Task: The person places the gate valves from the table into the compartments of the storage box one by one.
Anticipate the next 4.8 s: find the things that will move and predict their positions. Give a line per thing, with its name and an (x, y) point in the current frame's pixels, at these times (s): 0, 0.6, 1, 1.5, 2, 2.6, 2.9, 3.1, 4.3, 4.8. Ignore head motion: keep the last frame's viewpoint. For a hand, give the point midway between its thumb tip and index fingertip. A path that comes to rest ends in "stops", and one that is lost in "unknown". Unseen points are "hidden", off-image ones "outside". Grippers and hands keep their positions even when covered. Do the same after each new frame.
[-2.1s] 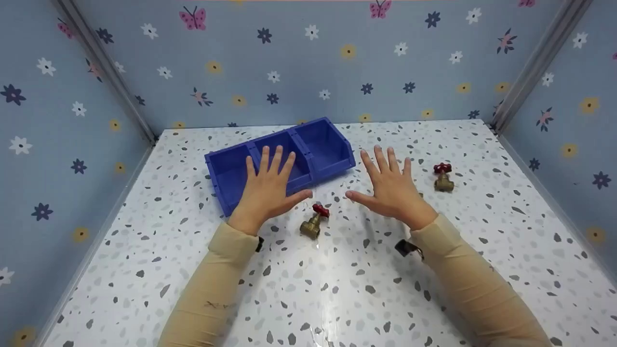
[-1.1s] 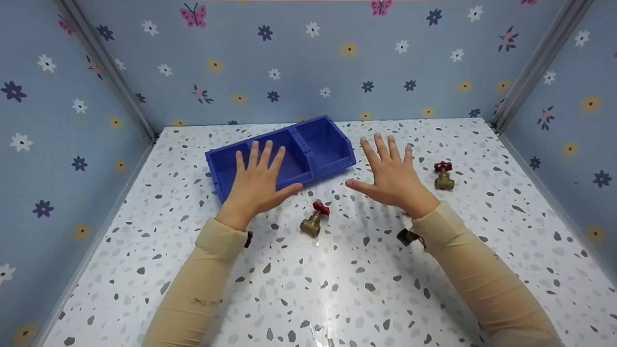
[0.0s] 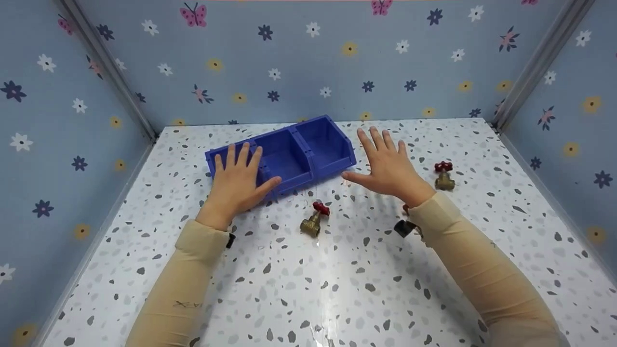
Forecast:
left hand: (263, 158) (251, 157) (240, 157) (231, 157) (221, 159) (214, 162) (213, 164) (213, 165) (214, 172) (213, 175)

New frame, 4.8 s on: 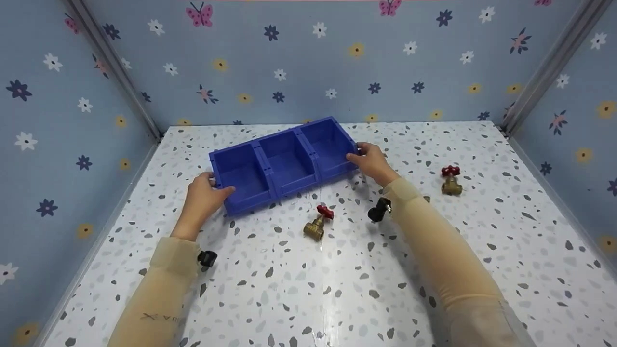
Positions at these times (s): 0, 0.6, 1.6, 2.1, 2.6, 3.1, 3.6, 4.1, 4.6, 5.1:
blue three-compartment storage box: (286, 164) (287, 163) (288, 165) (292, 164) (299, 163) (308, 162) (315, 161) (322, 161) (330, 161) (335, 163)
left hand: (216, 176) (216, 177) (217, 175) (220, 172) (229, 169) (235, 166) (243, 162) (249, 160) (257, 160) (262, 159)
right hand: (344, 146) (345, 149) (349, 154) (353, 155) (361, 157) (368, 160) (376, 161) (383, 163) (391, 166) (397, 169)

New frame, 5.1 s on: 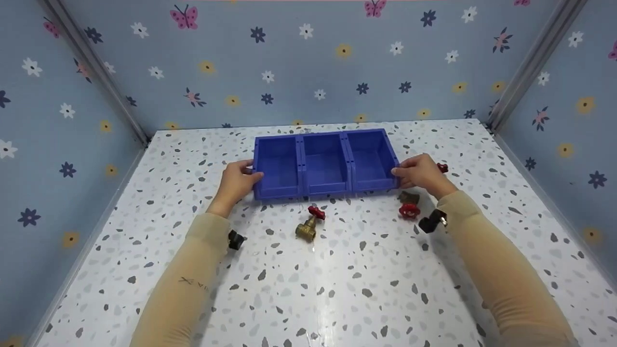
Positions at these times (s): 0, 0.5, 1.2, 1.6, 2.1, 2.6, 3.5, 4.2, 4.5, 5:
right hand: (387, 168) (387, 171) (388, 170) (391, 166) (396, 157) (401, 153) (411, 154) (421, 157) (424, 159) (428, 165)

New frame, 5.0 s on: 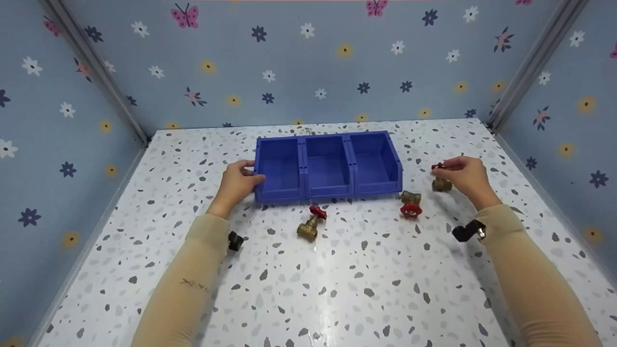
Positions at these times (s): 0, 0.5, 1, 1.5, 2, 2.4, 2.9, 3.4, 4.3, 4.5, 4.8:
brass gate valve with red handwheel: (442, 178) (442, 178) (442, 178) (441, 178) (441, 178) (441, 178) (442, 177) (447, 173) (444, 167) (444, 165) (441, 162)
right hand: (429, 164) (432, 167) (432, 173) (432, 174) (430, 176) (428, 178) (430, 177) (433, 173) (431, 166) stops

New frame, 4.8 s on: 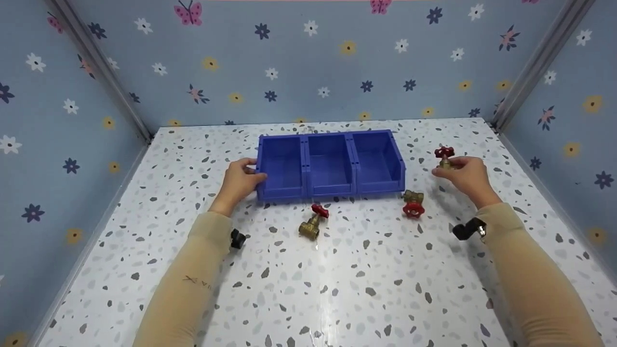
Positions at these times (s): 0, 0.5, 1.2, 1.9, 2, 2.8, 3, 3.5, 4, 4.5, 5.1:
brass gate valve with red handwheel: (444, 161) (440, 157) (434, 153) (430, 151) (429, 151) (420, 148) (418, 147) (410, 145) (404, 144) (396, 146) (389, 149)
right hand: (431, 162) (427, 157) (420, 154) (415, 153) (414, 153) (406, 150) (404, 149) (396, 148) (390, 147) (383, 148) (376, 150)

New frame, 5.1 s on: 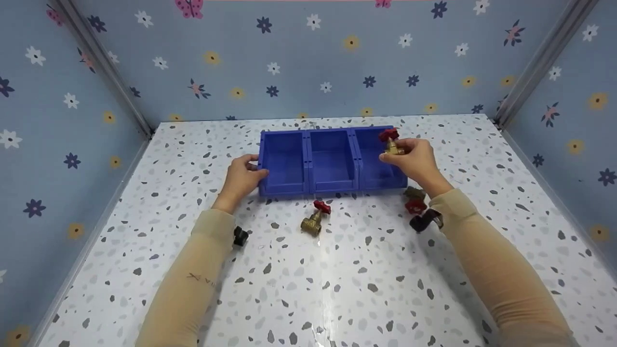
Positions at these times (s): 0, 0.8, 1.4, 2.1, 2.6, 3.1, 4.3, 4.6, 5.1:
brass gate valve with red handwheel: (391, 145) (384, 148) (378, 151) (374, 154) (372, 159) (370, 161) stops
right hand: (379, 146) (373, 149) (368, 153) (364, 156) (364, 157) (363, 160) (360, 166) stops

